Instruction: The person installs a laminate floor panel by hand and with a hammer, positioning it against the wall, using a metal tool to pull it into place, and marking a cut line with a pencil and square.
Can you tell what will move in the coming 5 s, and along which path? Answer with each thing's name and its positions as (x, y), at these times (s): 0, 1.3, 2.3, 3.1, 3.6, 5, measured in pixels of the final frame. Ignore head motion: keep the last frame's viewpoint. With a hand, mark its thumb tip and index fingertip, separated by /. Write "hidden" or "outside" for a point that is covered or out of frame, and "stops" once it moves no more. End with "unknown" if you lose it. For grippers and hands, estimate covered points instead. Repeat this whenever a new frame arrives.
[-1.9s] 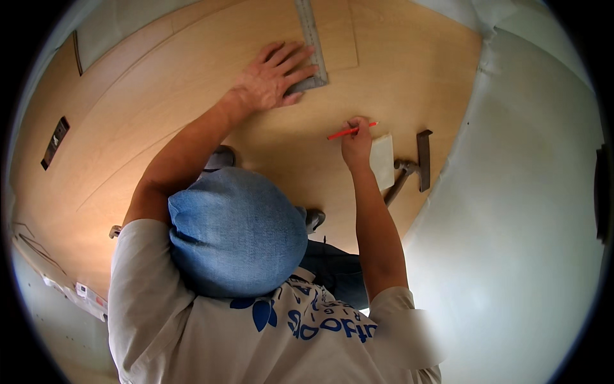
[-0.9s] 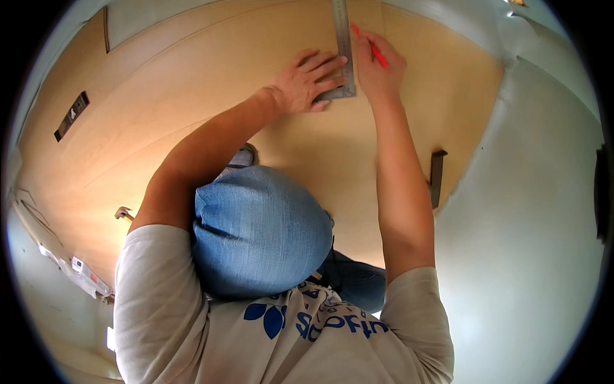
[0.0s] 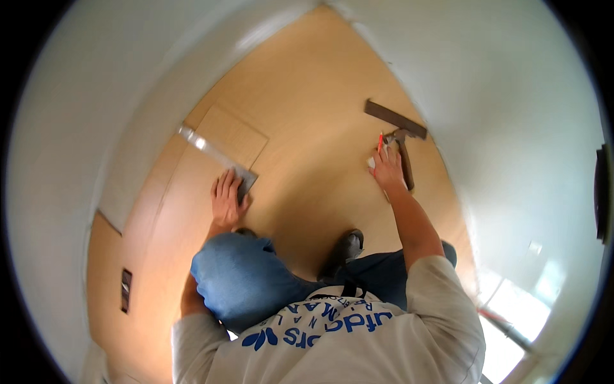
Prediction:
red pencil: (381, 144) (346, 175) (395, 152) (306, 24) (307, 27) (274, 2)
L-shaped steel square: (223, 158) (329, 154) hidden (290, 12) (291, 14) (308, 49)
left hand: (246, 196)/(240, 178) (402, 280)/(394, 246) (254, 4)/outside outside (280, 8)/outside (272, 9)/outside
right hand: (371, 167)/(376, 152) (349, 204)/(333, 169) (383, 165)/(389, 139) (305, 34)/(307, 16) (306, 36)/(307, 20) (278, 4)/outside

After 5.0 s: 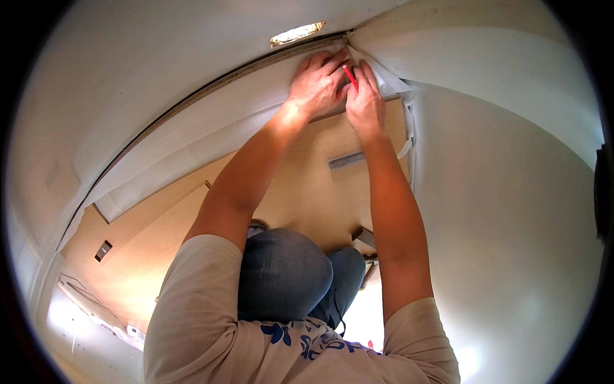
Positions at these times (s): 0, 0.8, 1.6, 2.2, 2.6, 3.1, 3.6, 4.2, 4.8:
red pencil: (351, 78) (346, 85) (383, 143) (378, 142) (380, 143) (379, 143) (377, 144) (378, 147) (360, 146)
L-shaped steel square: (347, 159) (347, 160) (359, 109) (360, 105) (360, 105) (360, 106) (359, 108) (359, 110) (362, 121)
right hand: (353, 84)/(356, 67) (351, 91)/(352, 72) (374, 119)/(374, 117) (368, 115)/(372, 116) (366, 118)/(370, 118) (367, 117)/(370, 117) (365, 118)/(370, 117) (365, 118)/(370, 119) (357, 129)/(373, 120)

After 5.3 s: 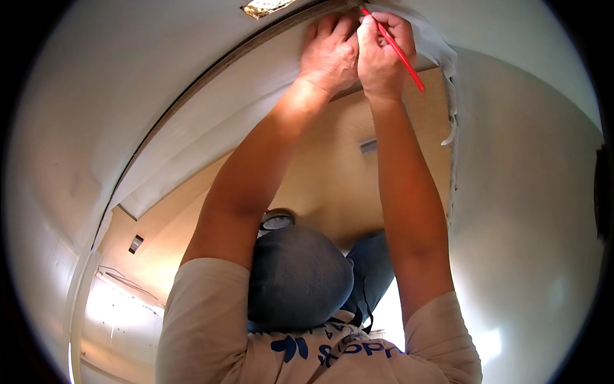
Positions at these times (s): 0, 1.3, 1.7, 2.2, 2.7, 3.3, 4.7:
red pencil: (393, 48) (393, 43) (393, 43) (403, 129) (396, 150) (293, 246) (283, 234)
L-shaped steel square: (369, 145) (368, 144) (369, 144) (398, 88) (394, 108) (268, 228) (270, 217)
left hand: (367, 53)/(365, 23) (365, 52)/(369, 24) (365, 50)/(370, 24) (376, 48)/(374, 20) (241, 159)/(230, 133) (217, 228)/(206, 216) (255, 220)/(233, 200)
right hand: (366, 19)/(372, 19) (371, 17)/(378, 16) (370, 17)/(377, 18) (392, 112)/(411, 100) (390, 139)/(403, 127) (287, 244)/(287, 231) (275, 232)/(279, 220)

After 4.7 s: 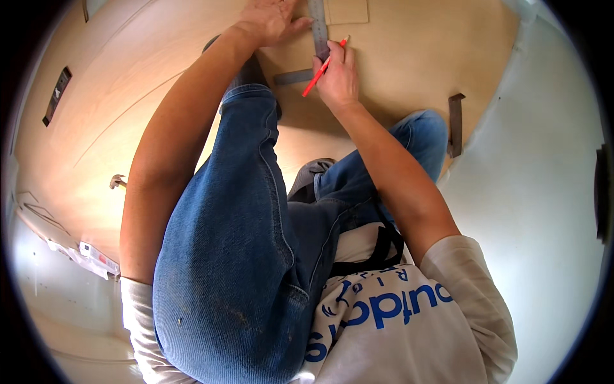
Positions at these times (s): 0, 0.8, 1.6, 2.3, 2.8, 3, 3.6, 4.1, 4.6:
red pencil: (325, 66) (327, 67) (328, 67) (329, 66) (329, 68) (330, 69) (331, 69) outside outside
L-shaped steel square: (320, 36) (322, 36) (323, 37) (323, 35) (322, 31) (323, 30) (324, 27) stops
right hand: (315, 61)/(331, 43) (316, 60)/(333, 43) (318, 60)/(333, 44) (320, 59)/(332, 44) (319, 61)/(334, 44) (320, 61)/(335, 44) (322, 62)/(335, 44) outside outside

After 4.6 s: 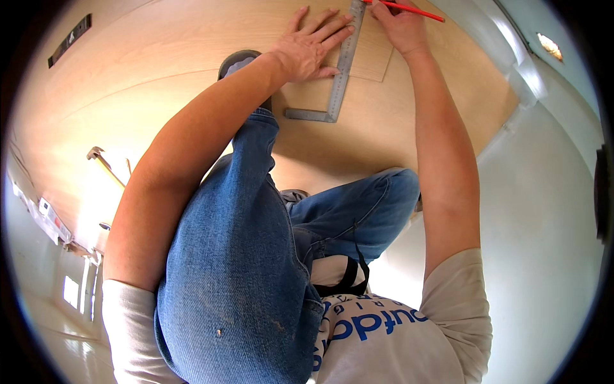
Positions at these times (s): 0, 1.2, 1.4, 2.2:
red pencil: (405, 9) (405, 33) stops
right hand: (372, 3)/(375, 2) (379, 19)/(383, 20) (377, 19)/(379, 23) (375, 19)/(377, 22)

